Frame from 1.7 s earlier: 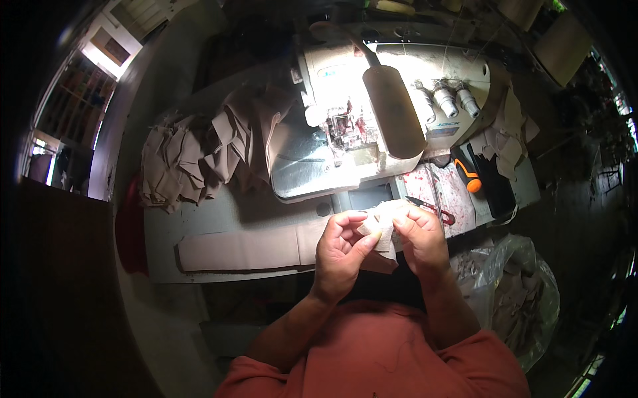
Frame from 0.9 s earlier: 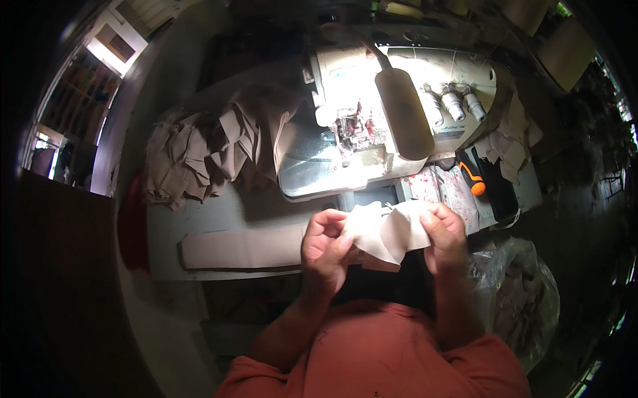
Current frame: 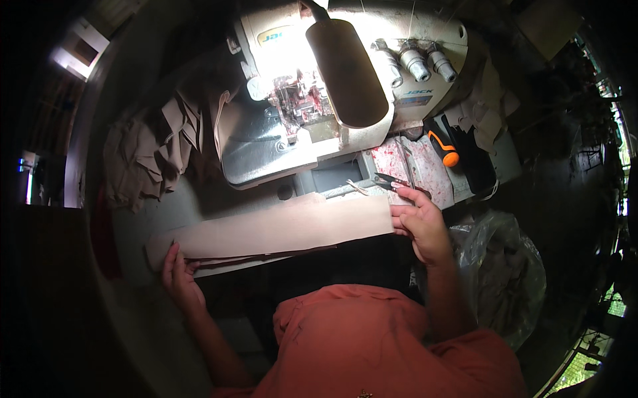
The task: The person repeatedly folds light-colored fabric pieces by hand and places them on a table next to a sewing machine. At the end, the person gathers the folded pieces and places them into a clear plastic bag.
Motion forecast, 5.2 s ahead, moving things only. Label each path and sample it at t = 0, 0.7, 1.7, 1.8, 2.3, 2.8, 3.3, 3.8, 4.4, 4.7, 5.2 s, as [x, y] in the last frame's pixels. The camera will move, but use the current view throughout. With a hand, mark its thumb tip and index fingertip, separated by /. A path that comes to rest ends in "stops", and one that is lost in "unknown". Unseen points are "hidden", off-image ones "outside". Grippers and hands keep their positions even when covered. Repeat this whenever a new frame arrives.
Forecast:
beige fabric strip: [284, 227] [275, 230] [282, 301] [282, 308] [276, 275] [242, 220] [273, 232] [294, 235] [288, 173] [285, 166] [251, 138]
left hand: [179, 257]/[177, 244] [173, 253]/[172, 243] [237, 273]/[252, 192] [237, 277]/[257, 196] [198, 230]/[181, 178] [146, 248]/[137, 243] [318, 266]/[304, 249] [288, 218]/[288, 214] [289, 166]/[286, 148] [278, 148]/[278, 135] [262, 122]/[258, 106]
right hand: [403, 216]/[398, 193] [387, 217]/[391, 197] [288, 314]/[264, 323] [287, 312]/[256, 321] [348, 226]/[351, 216] [392, 186]/[380, 179] [321, 232]/[311, 227] [314, 247]/[307, 241] [310, 188]/[305, 179] [305, 178]/[297, 166] [343, 194]/[335, 188]

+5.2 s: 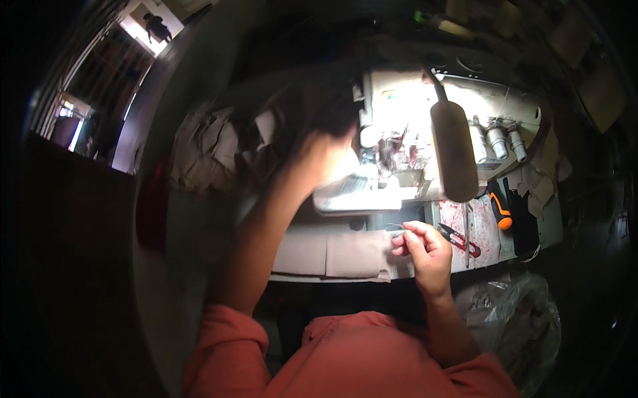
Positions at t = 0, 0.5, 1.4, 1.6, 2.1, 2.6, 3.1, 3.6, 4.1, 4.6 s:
beige fabric strip: [334, 164] [328, 143] [328, 143] [328, 143] [328, 143] [328, 143] [328, 143] hidden hidden hidden
beige fabric strip: [304, 254] [279, 255] [279, 252] [304, 261] [356, 267] [367, 212] [364, 202] [337, 152] [321, 140] [321, 140]
beige fabric strip: hidden hidden hidden hidden hidden [309, 255] [309, 255] [309, 255] [281, 251] [286, 249]
left hand: [348, 153]/[346, 137] [323, 255]/[324, 247] [201, 235]/[207, 213] [361, 272]/[341, 231] [357, 255]/[358, 246] [367, 196]/[369, 186] [362, 182]/[367, 170] [349, 140]/[352, 120] [339, 262]/[341, 255] [354, 268]/[350, 250]
right hand: [409, 235]/[402, 228] [377, 252]/[391, 248] [390, 237]/[385, 234] [370, 242]/[357, 237] [366, 273]/[363, 249] [379, 229]/[382, 210] [381, 217]/[374, 207] [398, 239]/[396, 230] [383, 250]/[388, 248] [382, 246]/[381, 238]

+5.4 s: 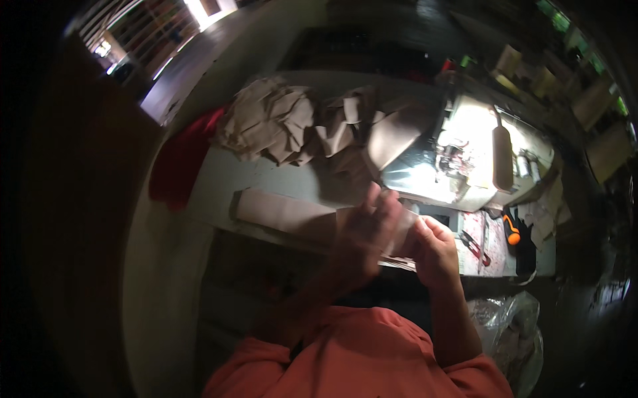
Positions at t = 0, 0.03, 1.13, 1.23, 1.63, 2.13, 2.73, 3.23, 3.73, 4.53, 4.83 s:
beige fabric strip: [359, 227] [357, 228] [413, 208] [413, 201] [411, 185] [390, 144] [397, 134] stops
beige fabric strip: hidden hidden [367, 233] [367, 233] [367, 233] [367, 233] [345, 224] [393, 236] [412, 248] [415, 238] [414, 241]
left hand: [381, 236]/[378, 196] [406, 249]/[408, 208] [416, 193]/[418, 188] [419, 185]/[423, 180] [414, 190]/[425, 177] [397, 129]/[395, 117] [251, 202]/[264, 187] [410, 262]/[416, 220] [414, 228]/[411, 228] [416, 217]/[414, 216] [419, 218]/[413, 216]
right hand: [421, 227]/[409, 223] [421, 228]/[408, 223] [427, 224]/[431, 209] [427, 220]/[429, 205] [427, 206]/[420, 197] [413, 238]/[422, 239] [436, 237]/[436, 229] [431, 241]/[423, 241] [416, 248]/[416, 234] [420, 247]/[422, 231] [421, 247]/[421, 229]

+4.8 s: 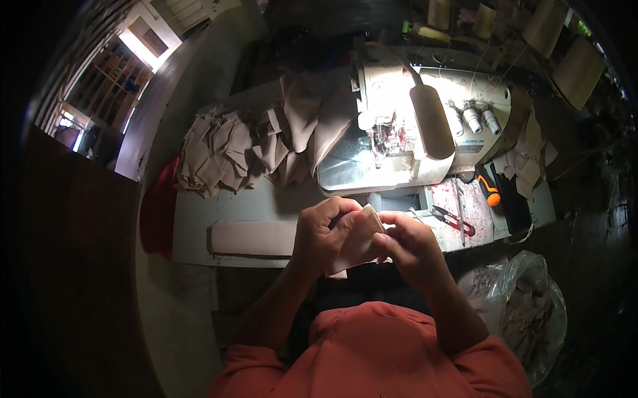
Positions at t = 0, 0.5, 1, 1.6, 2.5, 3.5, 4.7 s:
beige fabric strip: [357, 241] [362, 236] [368, 193] [365, 177] [286, 124] hidden hidden
beige fabric strip: hidden hidden [310, 241] [310, 241] [310, 241] [302, 237] [292, 234]
left hand: [361, 214]/[357, 212] [359, 212]/[357, 209] [372, 179]/[374, 172] [363, 176]/[363, 165] [283, 109]/[274, 102] [376, 223]/[366, 215] [201, 237]/[211, 219]
right hand: [374, 242]/[372, 223] [372, 241]/[370, 218] [379, 207]/[376, 204] [379, 194]/[373, 185] [407, 242]/[400, 233] [432, 241]/[432, 234] [389, 224]/[388, 224]

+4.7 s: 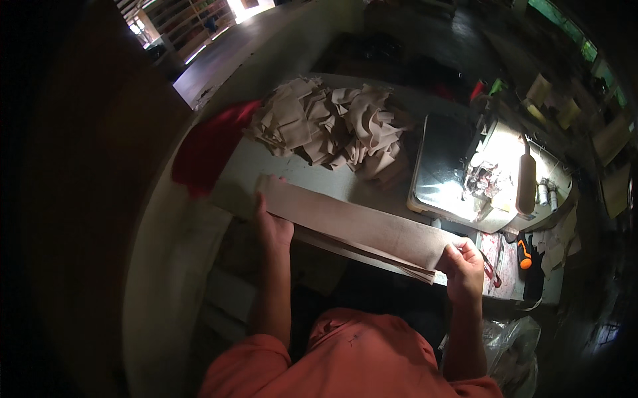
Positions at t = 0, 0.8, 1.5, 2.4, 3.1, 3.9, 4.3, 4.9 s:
beige fabric strip: [357, 225] [419, 255] [437, 218] [421, 172] [425, 124] stops
beige fabric strip: hidden hidden [385, 237] [385, 237] [359, 231] [357, 229] [417, 247] [438, 230]
left hand: [262, 190]/[276, 178] [435, 237]/[433, 233] [437, 210]/[443, 205] [430, 166]/[441, 154] [429, 244]/[427, 238] [278, 183]/[287, 169] [434, 266]/[439, 230] [450, 206]/[447, 200]
right hand: [451, 248]/[450, 248] [437, 260]/[433, 253] [448, 234]/[448, 225] [458, 250]/[460, 241] [455, 265]/[452, 263] [445, 245]/[440, 245] [440, 257]/[435, 249] [448, 235]/[447, 227]

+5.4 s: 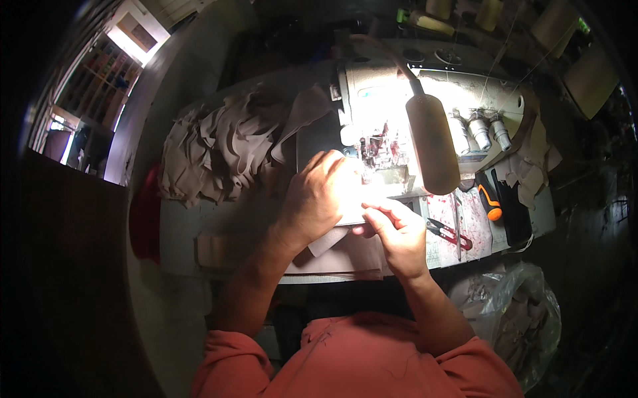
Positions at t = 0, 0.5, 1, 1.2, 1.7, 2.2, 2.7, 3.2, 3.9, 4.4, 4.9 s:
beige fabric strip: [347, 204] [328, 166] [292, 146] [292, 146] [292, 146] [292, 146] [292, 146] [292, 146] [292, 146] hidden hidden
beige fabric strip: hidden [289, 254] [289, 254] [288, 252] [275, 254] [270, 247] [340, 268] [345, 259] [345, 203] [326, 167] [282, 132]
left hand: [351, 187]/[353, 175] [337, 168]/[342, 149] [344, 253]/[344, 238] [368, 235]/[360, 229] [356, 281]/[357, 269] [204, 237]/[208, 220] [353, 267]/[348, 226] [352, 233]/[342, 233] [346, 183]/[350, 175] [336, 171]/[342, 151] [363, 252]/[359, 240]
right hand: [369, 215]/[363, 203] [385, 227]/[378, 216] [399, 246]/[394, 238] [397, 254]/[392, 245] [370, 251]/[375, 250] [381, 239]/[373, 238] [359, 273]/[349, 265] [365, 262]/[360, 260] [367, 216]/[360, 205] [382, 230]/[374, 218] [406, 254]/[404, 249]

